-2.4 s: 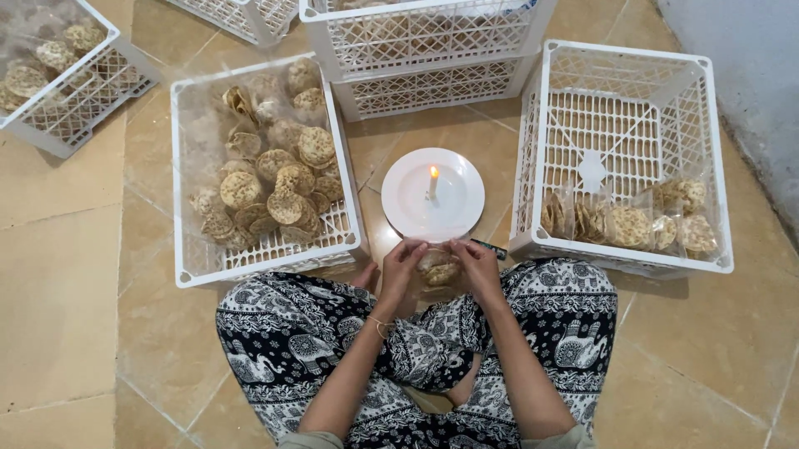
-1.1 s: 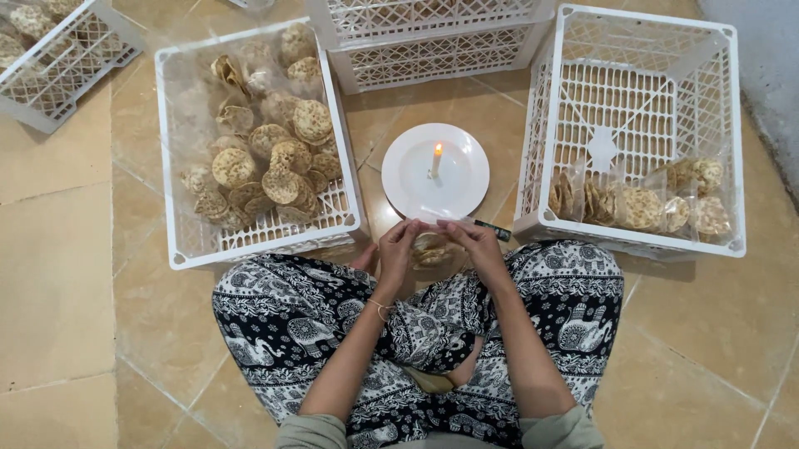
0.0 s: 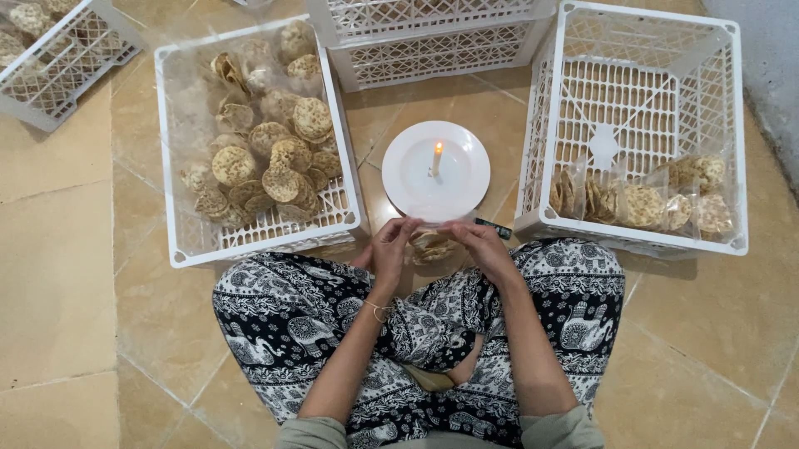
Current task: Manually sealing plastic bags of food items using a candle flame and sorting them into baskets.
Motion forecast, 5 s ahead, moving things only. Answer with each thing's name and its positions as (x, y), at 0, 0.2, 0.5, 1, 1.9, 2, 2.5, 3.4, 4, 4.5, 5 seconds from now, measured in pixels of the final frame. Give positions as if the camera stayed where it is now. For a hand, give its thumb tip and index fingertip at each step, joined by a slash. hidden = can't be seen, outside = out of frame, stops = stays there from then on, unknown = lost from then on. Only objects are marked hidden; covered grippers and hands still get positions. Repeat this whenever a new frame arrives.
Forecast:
left hand: (412, 220)/(414, 222) (414, 221)/(416, 224) (412, 219)/(416, 221) (410, 220)/(415, 227) (402, 221)/(409, 228) (404, 221)/(411, 230) (410, 219)/(411, 221) (420, 226)/(417, 215) (418, 226)/(417, 222) (424, 229)/(422, 228) (429, 228)/(427, 229)
right hand: (453, 223)/(440, 226) (457, 221)/(442, 224) (461, 220)/(446, 226) (457, 228)/(456, 218) (450, 226)/(446, 222) (454, 220)/(449, 220) (465, 216)/(458, 217) (457, 227)/(460, 219) (450, 226)/(452, 218) (455, 230)/(455, 227) (441, 241)/(437, 216)

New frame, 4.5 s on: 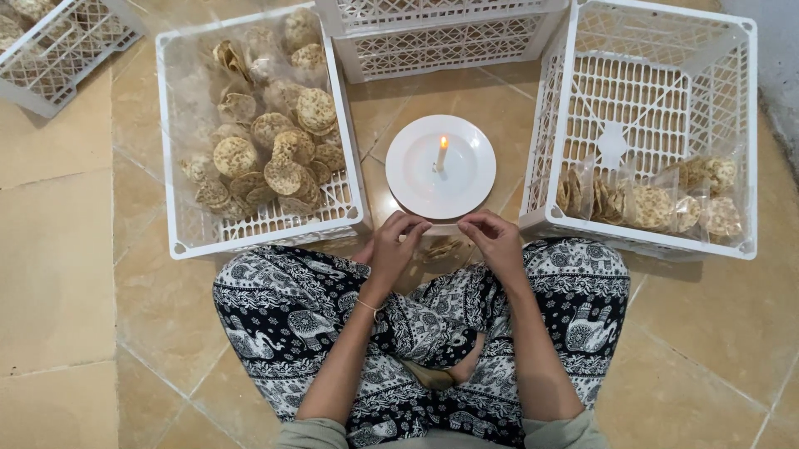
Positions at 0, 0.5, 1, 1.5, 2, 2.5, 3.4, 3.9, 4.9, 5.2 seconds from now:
left hand: (428, 225)/(426, 225) (433, 225)/(431, 226) (432, 222)/(430, 226) (431, 222)/(432, 219) (438, 230)/(437, 230) (434, 228)/(436, 240) (436, 237)/(435, 231) (434, 227)/(435, 226) (434, 228)/(439, 226) (438, 243)/(435, 234)
right hand: (460, 227)/(460, 224) (445, 238)/(441, 213) (445, 241)/(437, 220) (452, 221)/(442, 224) (446, 229)/(445, 238) (446, 247)/(441, 228) (450, 233)/(447, 226) (456, 226)/(457, 223) (448, 240)/(441, 232) (450, 239)/(444, 235)

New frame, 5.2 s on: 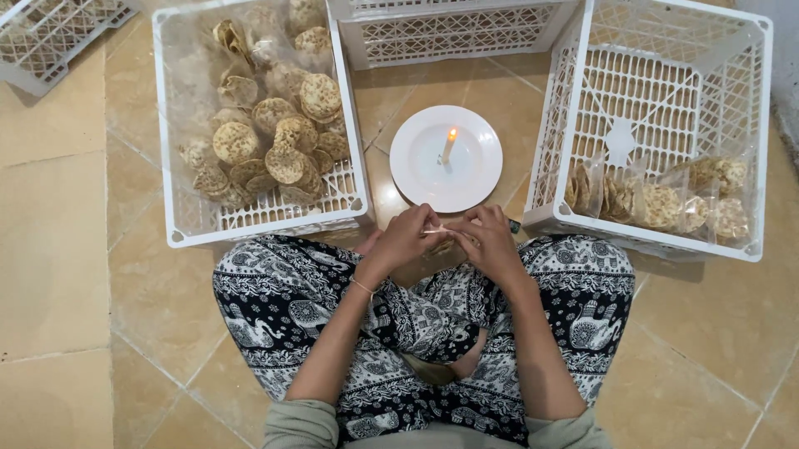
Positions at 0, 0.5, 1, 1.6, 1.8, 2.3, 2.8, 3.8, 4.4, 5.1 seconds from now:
left hand: (441, 237)/(438, 229) (438, 232)/(436, 231) (441, 232)/(441, 233) (453, 233)/(451, 236) (453, 231)/(453, 232) (446, 222)/(442, 214) (443, 221)/(440, 219) (429, 209)/(436, 205) (452, 227)/(453, 229) (447, 234)/(446, 234)
right hand: (453, 233)/(448, 230) (460, 229)/(459, 233) (457, 232)/(453, 228) (467, 232)/(462, 233) (466, 233)/(463, 233) (467, 226)/(465, 223) (475, 228)/(472, 219) (475, 223)/(472, 218) (464, 229)/(459, 223) (465, 229)/(459, 217)

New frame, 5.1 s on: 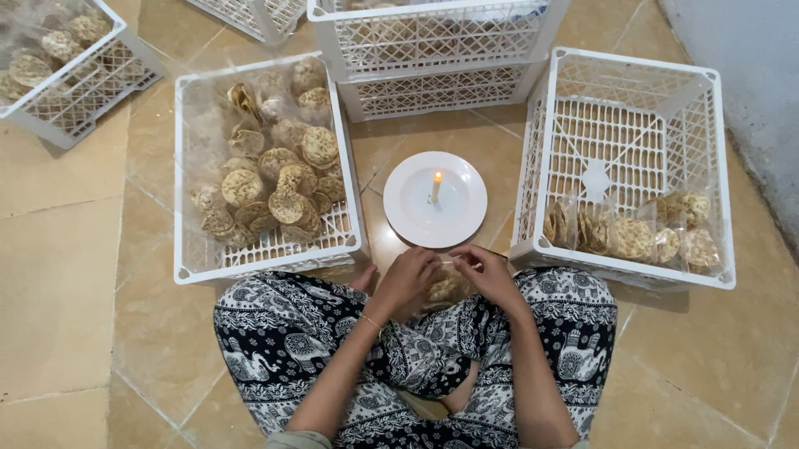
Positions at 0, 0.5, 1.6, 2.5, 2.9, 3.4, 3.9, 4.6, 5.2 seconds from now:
right hand: (453, 261)/(448, 250) (455, 271)/(445, 265) (451, 273)/(446, 257) (439, 278)/(436, 265) (452, 264)/(443, 257) (446, 287)/(440, 275) (441, 281)/(441, 276) (454, 268)/(455, 268) (461, 268)/(453, 259)

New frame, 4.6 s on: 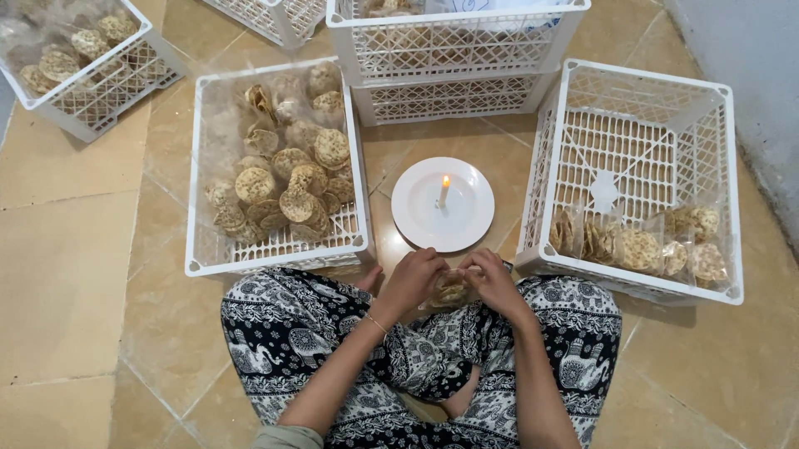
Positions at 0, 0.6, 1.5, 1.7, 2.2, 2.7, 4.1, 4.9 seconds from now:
clear plastic bag of round crackers: (448, 289) (452, 290) (446, 283) (441, 282) (434, 280) (435, 270) (441, 271) (436, 265)
left hand: (442, 274)/(441, 275) (446, 271)/(445, 273) (438, 264)/(441, 263) (440, 263)/(437, 254) (423, 244)/(429, 247) (424, 236)/(430, 239) (425, 236)/(430, 238) (416, 233)/(421, 230)
right hand: (459, 273)/(461, 273) (466, 273)/(459, 264) (461, 263)/(458, 258) (456, 257)/(454, 255) (453, 251)/(452, 249) (451, 239)/(447, 240) (465, 240)/(464, 240) (455, 240)/(453, 238)

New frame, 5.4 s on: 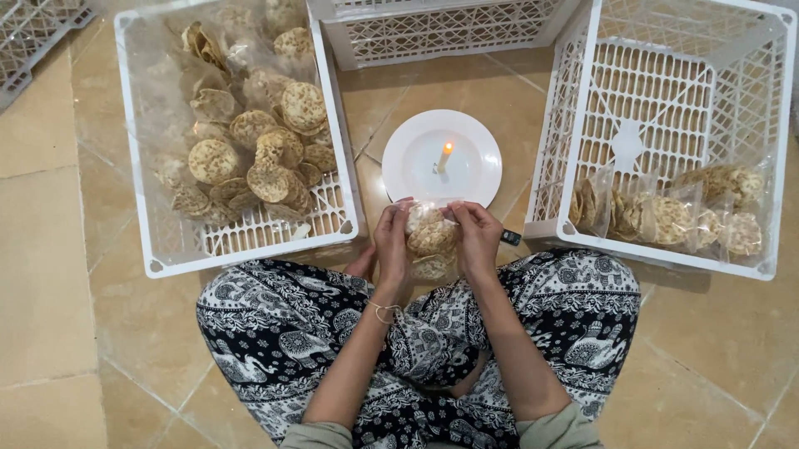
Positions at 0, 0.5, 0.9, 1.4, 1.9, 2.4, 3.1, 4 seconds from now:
clear plastic bag of round crackers: (432, 239) (429, 226) (426, 220) (421, 214) (417, 206) (416, 203) stops
left hand: (408, 203)/(414, 207) (405, 193)/(410, 198) (401, 187)/(403, 191) (390, 177)/(395, 189) (385, 166)/(388, 178) stops
right hand: (456, 204)/(452, 204) (453, 190)/(449, 191) (451, 186)/(448, 187) (445, 176)/(443, 179) (442, 168)/(439, 173) (438, 165)/(435, 170) (439, 167)/(437, 172) (445, 165)/(442, 170)

